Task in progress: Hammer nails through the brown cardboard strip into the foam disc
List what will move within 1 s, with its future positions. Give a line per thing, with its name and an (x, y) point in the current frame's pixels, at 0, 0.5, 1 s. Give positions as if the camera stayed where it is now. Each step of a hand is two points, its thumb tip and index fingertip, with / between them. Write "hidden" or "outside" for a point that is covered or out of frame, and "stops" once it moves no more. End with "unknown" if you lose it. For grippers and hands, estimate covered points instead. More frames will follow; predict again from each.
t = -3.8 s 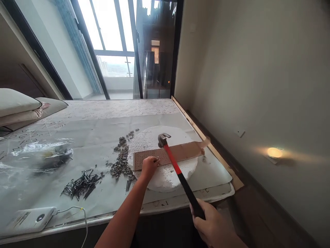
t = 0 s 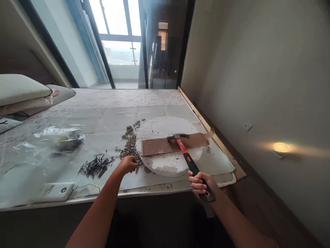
small dark nail: (137, 165) (163, 146) (166, 144)
left hand: (138, 167)/(136, 166) (164, 147)/(164, 147) (167, 145)/(167, 143)
right hand: (196, 179)/(193, 175) (190, 173)/(189, 174) (195, 180)/(194, 178)

